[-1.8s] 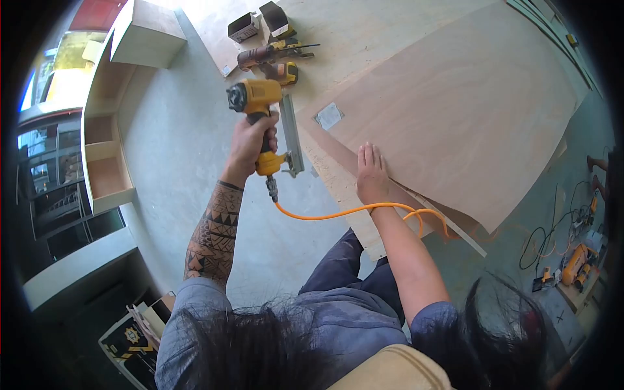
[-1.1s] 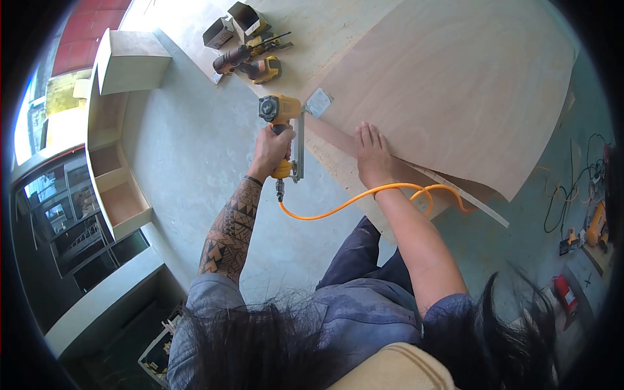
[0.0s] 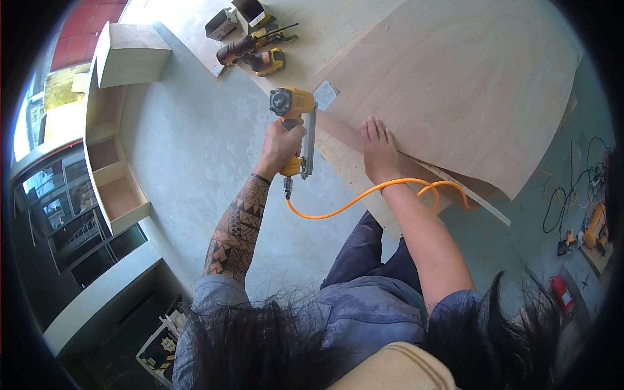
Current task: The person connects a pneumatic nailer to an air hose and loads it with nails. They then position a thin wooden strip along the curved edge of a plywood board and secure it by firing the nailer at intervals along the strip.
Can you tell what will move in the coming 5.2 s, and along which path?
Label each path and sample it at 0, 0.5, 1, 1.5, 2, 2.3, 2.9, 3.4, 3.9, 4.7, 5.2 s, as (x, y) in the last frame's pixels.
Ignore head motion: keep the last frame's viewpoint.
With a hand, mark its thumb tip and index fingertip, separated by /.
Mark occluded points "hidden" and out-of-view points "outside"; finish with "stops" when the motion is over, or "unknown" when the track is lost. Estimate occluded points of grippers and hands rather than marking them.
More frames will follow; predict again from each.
yellow pneumatic nailer: (293, 125) (302, 124) (285, 160) (293, 171) (346, 181) (367, 180) (369, 177) stops
thin curved plywood sheet: (456, 93) (456, 93) (456, 93) (456, 93) (456, 93) (456, 93) (448, 83) (455, 72) (432, 82) (441, 81) (451, 77)
thin wooden strip: (421, 164) (421, 164) (421, 164) (421, 164) (421, 164) (421, 164) (419, 145) (421, 146) (416, 149) (414, 151) (411, 153)
orange air hose: (363, 195) (359, 197) (388, 194) (424, 192) (458, 240) (450, 223) (442, 241) (449, 243) stops
left hand: (301, 130)/(301, 130) (308, 131)/(304, 134) (293, 163)/(294, 155) (298, 171)/(300, 173) (343, 181)/(348, 172) (359, 183)/(363, 180) (360, 186)/(356, 190) (349, 128)/(340, 122) (348, 126)/(339, 120) (373, 147)/(351, 138) (440, 170)/(392, 158)
right hand: (369, 145)/(366, 122) (369, 146)/(366, 122) (368, 144)/(362, 125) (379, 152)/(376, 134) (426, 242)/(429, 241) (448, 240)/(447, 239) (470, 171)/(469, 175) (491, 162)/(491, 169) (441, 181)/(446, 172) (468, 171)/(471, 175) (500, 163)/(495, 163)

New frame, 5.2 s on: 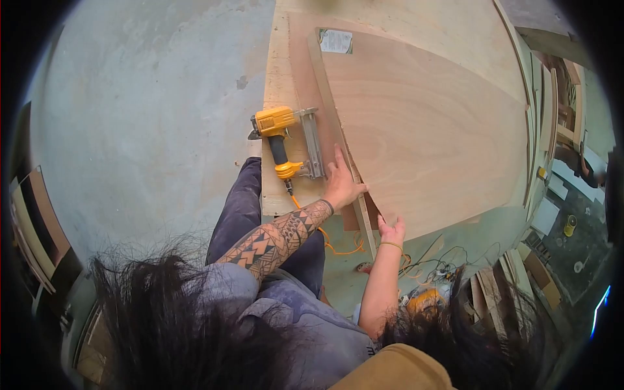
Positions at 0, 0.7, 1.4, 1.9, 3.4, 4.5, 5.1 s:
yellow pneumatic nailer: (285, 139) (285, 139) (285, 139) (285, 139) (286, 140) (270, 69) (293, 57)
orange air hose: (338, 253) (338, 253) (338, 253) (338, 253) (338, 253) (359, 203) (367, 225)
left hand: (366, 188)/(332, 144) (358, 191)/(327, 148) (358, 192)/(328, 150) (358, 191)/(330, 151) (278, 132)/(258, 116) (311, 73)/(306, 78) (337, 74)/(322, 75)
right hand: (400, 214)/(394, 210) (399, 214)/(397, 210) (396, 211)/(394, 207) (397, 213)/(393, 209) (322, 79)/(343, 57) (350, 87)/(356, 66) (358, 85)/(359, 67)

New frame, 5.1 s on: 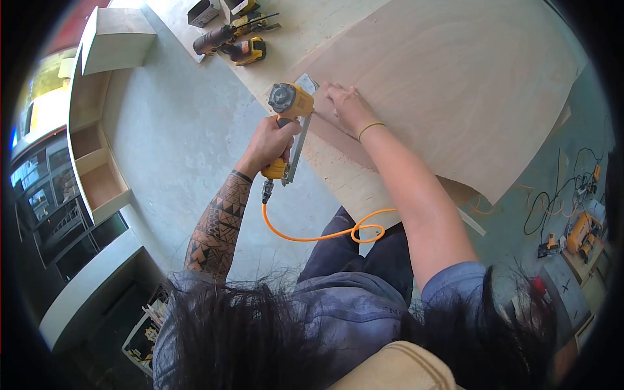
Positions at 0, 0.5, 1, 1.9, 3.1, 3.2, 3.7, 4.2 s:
yellow pneumatic nailer: (289, 124) (290, 121) (292, 120) (329, 173) (347, 174) (345, 173) (349, 175) (350, 174)
thin curved plywood sheet: (453, 93) (453, 93) (453, 93) (448, 83) (446, 64) stops
orange air hose: (346, 232) (332, 243) (319, 251) (396, 241) (395, 242) (394, 240) (398, 239) (399, 237)
left hand: (297, 128)/(294, 134) (293, 130)/(290, 139) (294, 131)/(289, 141) (321, 176)/(328, 166) (336, 178)/(340, 180) stops
right hand: (340, 103)/(328, 91) (339, 107)/(328, 92) (383, 159)/(393, 133) (498, 181)/(501, 183) (492, 175)/(491, 185) stops

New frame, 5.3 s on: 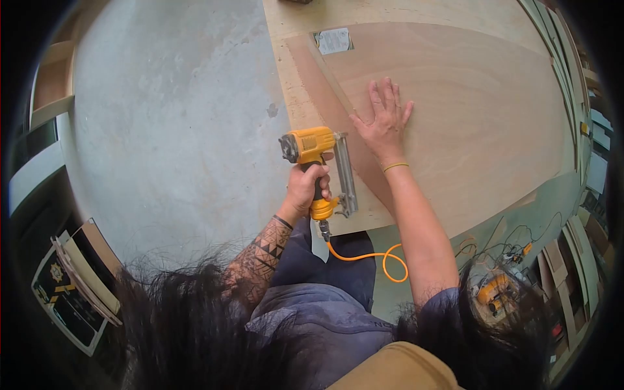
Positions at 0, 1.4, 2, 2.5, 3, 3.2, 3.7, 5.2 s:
yellow pneumatic nailer: (318, 166) (325, 85) (331, 95) (308, 100) (296, 186) (307, 181) (319, 163) (324, 108)
orange air hose: (380, 254) (316, 238) (318, 234) (320, 237) (345, 267) (352, 260) (361, 262) (330, 245)
left hand: (325, 169)/(330, 160) (334, 101)/(318, 107) (340, 113)/(330, 114) (327, 123)/(323, 118) (307, 188)/(309, 183) (315, 183)/(320, 178) (327, 164)/(334, 162) (341, 131)/(332, 129)
right hand: (353, 117)/(373, 81) (355, 116)/(374, 83) (356, 110)/(375, 81) (355, 112)/(374, 82) (362, 138)/(374, 102) (373, 156)/(396, 126) (371, 158)/(395, 130) (365, 132)/(395, 113)

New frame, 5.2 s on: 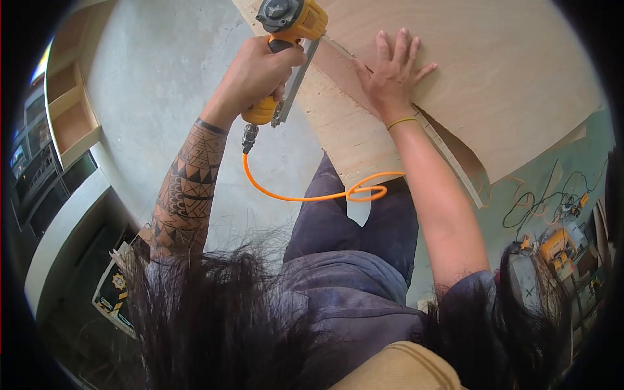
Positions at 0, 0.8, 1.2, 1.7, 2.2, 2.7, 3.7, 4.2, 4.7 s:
yellow pneumatic nailer: (284, 47) (304, 46) (304, 48) (323, 99) (334, 119) (330, 133) stops
thin curved plywood sheet: (468, 60) (468, 60) (468, 60) (468, 60) (483, 39) (478, 22) (473, 12) stops
thin wooden strip: (421, 121) (421, 121) (421, 121) (421, 121) (421, 121) (405, 111) (389, 94) (373, 80) (406, 108)
orange air hose: (336, 196) (332, 191) (333, 189) (389, 196) (393, 197) (380, 201) stops
left hand: (298, 59)/(295, 63) (315, 59)/(309, 62) (315, 59)/(307, 64) (343, 116)/(305, 90) (370, 130)/(335, 113) (458, 162)/(417, 141) (438, 121)/(394, 103) (415, 99)/(368, 88) (375, 59)/(337, 50)

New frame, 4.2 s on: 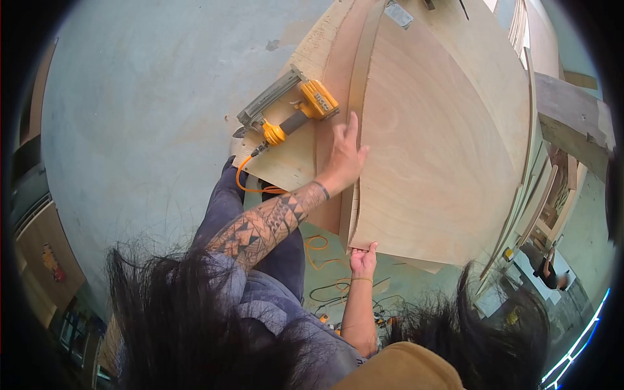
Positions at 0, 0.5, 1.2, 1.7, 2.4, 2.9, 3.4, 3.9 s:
yellow pneumatic nailer: (292, 109) (292, 109) (292, 109) (292, 109) (303, 77) (368, 57) (366, 61) (349, 59)
thin curved plywood sheet: (439, 146) (441, 146) (441, 146) (419, 173) stops
thin wooden strip: (356, 112) (350, 147) (354, 146) (356, 100) stops
orange air hose: (261, 191) (261, 191) (261, 191) (261, 191) (267, 221) (270, 180) (263, 178) (261, 181)
left hand: (367, 149)/(349, 112) (374, 105)/(363, 76) (375, 105)/(362, 76) (364, 99)/(362, 71) (313, 99)/(307, 85) (372, 74)/(359, 73) (369, 78)/(353, 75) (359, 84)/(347, 80)
right hand: (378, 242)/(370, 236) (379, 244)/(371, 237) (378, 239)/(370, 238) (360, 116)/(387, 100) (358, 113)/(384, 99) (363, 115)/(385, 100) unknown

